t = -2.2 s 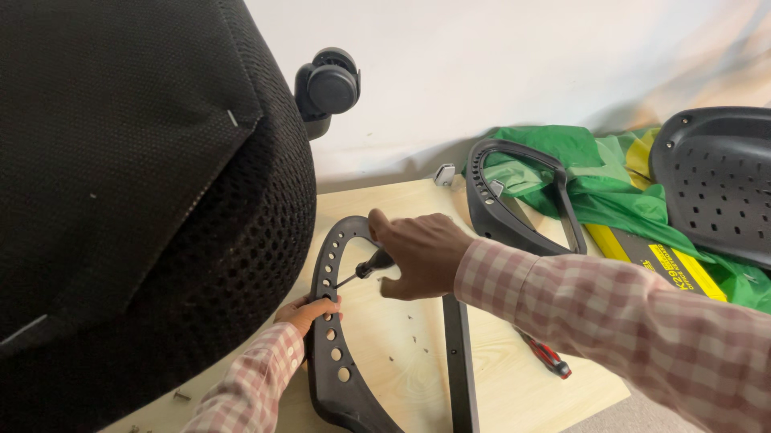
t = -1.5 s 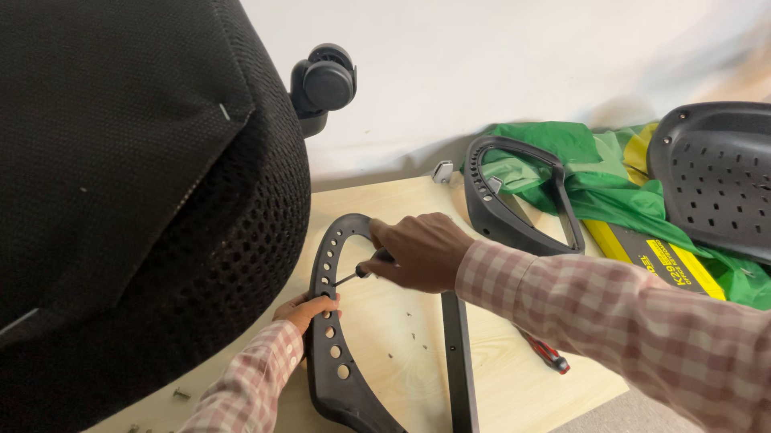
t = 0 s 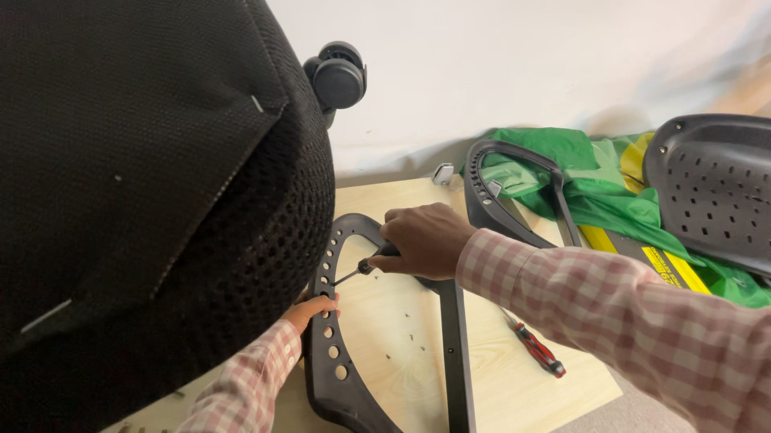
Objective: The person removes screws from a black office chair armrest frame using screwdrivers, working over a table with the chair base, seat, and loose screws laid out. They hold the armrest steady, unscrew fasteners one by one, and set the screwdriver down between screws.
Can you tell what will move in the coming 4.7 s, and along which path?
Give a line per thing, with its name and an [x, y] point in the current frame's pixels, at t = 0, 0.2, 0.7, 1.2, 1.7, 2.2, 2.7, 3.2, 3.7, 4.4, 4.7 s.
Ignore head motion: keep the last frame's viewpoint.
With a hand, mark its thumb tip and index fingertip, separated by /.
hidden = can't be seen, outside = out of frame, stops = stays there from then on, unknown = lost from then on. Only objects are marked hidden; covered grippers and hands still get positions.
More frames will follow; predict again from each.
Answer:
black-handled screwdriver: [367, 265] [365, 262] [361, 261] [359, 264] [359, 271] [361, 270] [361, 271] [362, 270] [444, 300] [451, 344] [447, 343]
left hand: [340, 297]/[341, 290] [339, 298]/[339, 292] [330, 305]/[327, 296] [328, 303]/[325, 296] [328, 304]/[325, 296] [325, 304]/[323, 296] [327, 304]/[324, 297] stops
right hand: [371, 265]/[407, 255] [380, 277]/[384, 242] [371, 269]/[390, 249] [365, 272]/[394, 254] [355, 272]/[378, 267] [370, 280]/[377, 265] [363, 281]/[383, 270] [365, 278]/[384, 270] [449, 312]/[458, 312] [459, 363]/[467, 354] [454, 361]/[463, 354]

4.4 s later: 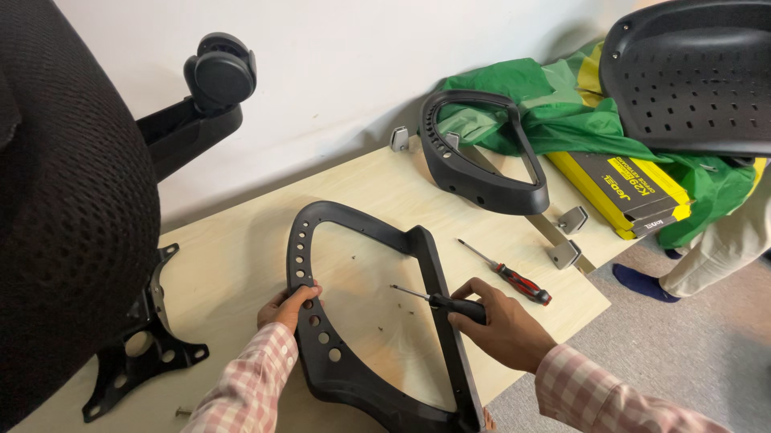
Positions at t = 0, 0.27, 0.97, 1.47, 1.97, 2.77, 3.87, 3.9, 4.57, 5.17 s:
black-handled screwdriver: [441, 302] [438, 302] [387, 295] [383, 293] [382, 293] [383, 293] [383, 288] [382, 287] [369, 250] [380, 252]
black perforated armrest frame: [302, 285] [303, 286] [310, 294] [314, 292] [317, 294] stops
left hand: [315, 290]/[311, 285] [317, 290]/[313, 285] [320, 291]/[289, 248] [318, 289]/[312, 263] [324, 282]/[323, 277] [325, 283]/[325, 278] [322, 280]/[325, 274] [321, 280]/[325, 275] [326, 284]/[329, 281] [334, 288]/[337, 287]
right hand: [451, 318]/[460, 307] [447, 317]/[457, 308] [404, 299]/[403, 304] [401, 293]/[404, 303] [402, 292]/[408, 304] [401, 294]/[407, 302] [399, 292]/[403, 296] [399, 293]/[403, 295] [383, 253]/[386, 244] [399, 254]/[401, 240]

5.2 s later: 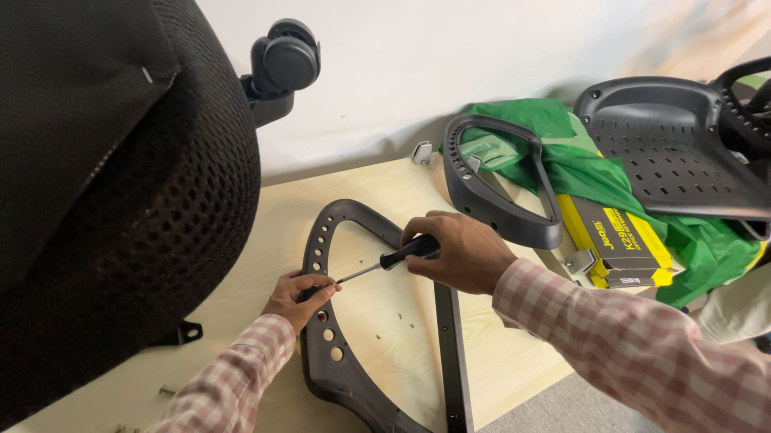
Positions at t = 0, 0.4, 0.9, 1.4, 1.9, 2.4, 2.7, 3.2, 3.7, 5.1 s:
black-handled screwdriver: [390, 259] [386, 255] [386, 254] [384, 261] [404, 284] [410, 305] [412, 311] [401, 309] [379, 307] [368, 310]
black perforated armrest frame: [318, 293] [317, 291] [317, 292] [318, 292] [317, 291] [305, 293] [306, 285] stops
left hand: [332, 288]/[336, 287] [333, 289]/[334, 289] [333, 290]/[335, 290] [336, 291]/[336, 289] [332, 309]/[320, 246] [315, 305]/[296, 281] [317, 324]/[285, 283] [310, 327]/[288, 299] [310, 324]/[290, 307] [316, 328]/[293, 312]
right hand: [410, 264]/[413, 251] [405, 259]/[405, 244] [405, 259]/[404, 244] [390, 254]/[410, 253] [417, 274]/[431, 281] [428, 294]/[439, 309] [429, 299]/[440, 315] [417, 299]/[428, 313] [389, 304]/[409, 313] [385, 322]/[395, 295]

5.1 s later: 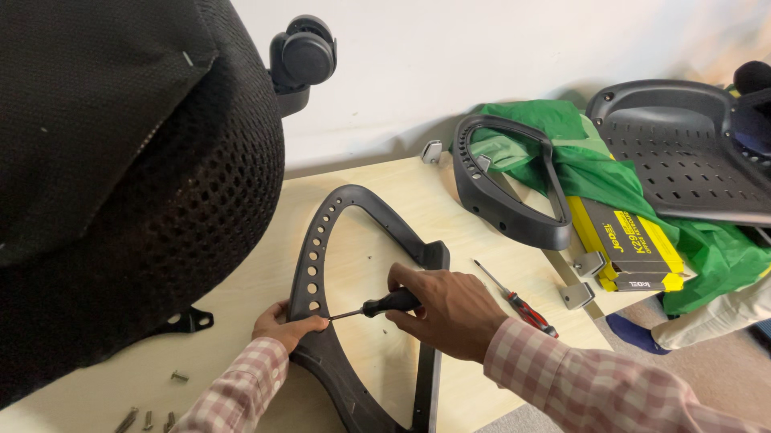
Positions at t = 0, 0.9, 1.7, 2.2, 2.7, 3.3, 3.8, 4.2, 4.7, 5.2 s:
black-handled screwdriver: [376, 307] [369, 303] [360, 297] [358, 302] [351, 295] [344, 292] [346, 291] [344, 293] [349, 298] [345, 294]
right hand: [392, 319]/[403, 293] [374, 311]/[388, 290] [374, 299]/[381, 275] [363, 301]/[375, 277] [352, 295]/[351, 271] [347, 269]/[335, 270] [364, 285]/[341, 226] [360, 289]/[359, 275] [358, 306]/[364, 274] [363, 286]/[353, 270]

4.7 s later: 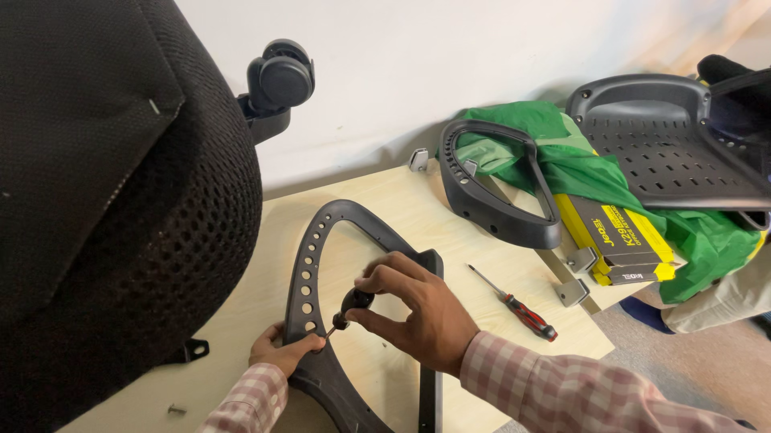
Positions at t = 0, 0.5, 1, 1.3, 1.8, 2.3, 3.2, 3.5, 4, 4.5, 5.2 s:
black-handled screwdriver: [346, 314] [340, 310] [347, 309] [345, 315] [334, 318] [336, 318] [327, 318] [332, 312] [335, 307] stops
right hand: [354, 321]/[359, 288] [358, 301]/[348, 285] [365, 304]/[361, 280] [364, 311]/[361, 287] [343, 323]/[332, 292] [340, 329]/[342, 301] [335, 334]/[332, 309] [331, 320]/[347, 294] [346, 309]/[356, 289] [344, 301]/[337, 279] [351, 292]/[338, 276]

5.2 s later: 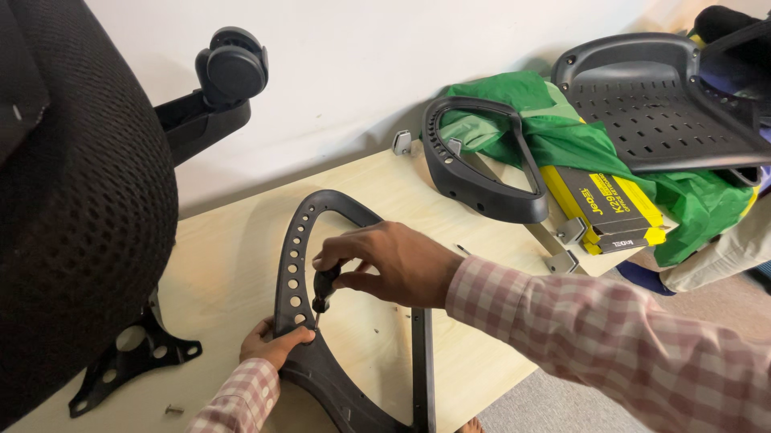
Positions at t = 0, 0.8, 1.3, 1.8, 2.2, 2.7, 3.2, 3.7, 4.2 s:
black-handled screwdriver: [322, 295] [336, 290] [408, 317] [504, 298] [441, 292] [396, 272] [403, 301] [393, 325] [389, 323]
black perforated armrest frame: [292, 292] [292, 291] [292, 289] [292, 295] [310, 301] [316, 296] [316, 283] stops
left hand: [309, 333]/[291, 319] [307, 332]/[291, 318] [292, 315]/[298, 311] [310, 331]/[304, 315] [337, 347]/[327, 322] [332, 327]/[323, 320] [321, 322]/[297, 298] [320, 319]/[325, 308] [326, 320]/[327, 313]
right hand: [336, 282]/[322, 268] [336, 288]/[349, 266] [425, 300]/[438, 330] [510, 313]/[504, 320] [457, 312]/[454, 291] [404, 286]/[398, 267] [434, 298]/[414, 298] [425, 315]/[404, 320] [423, 314]/[400, 320]

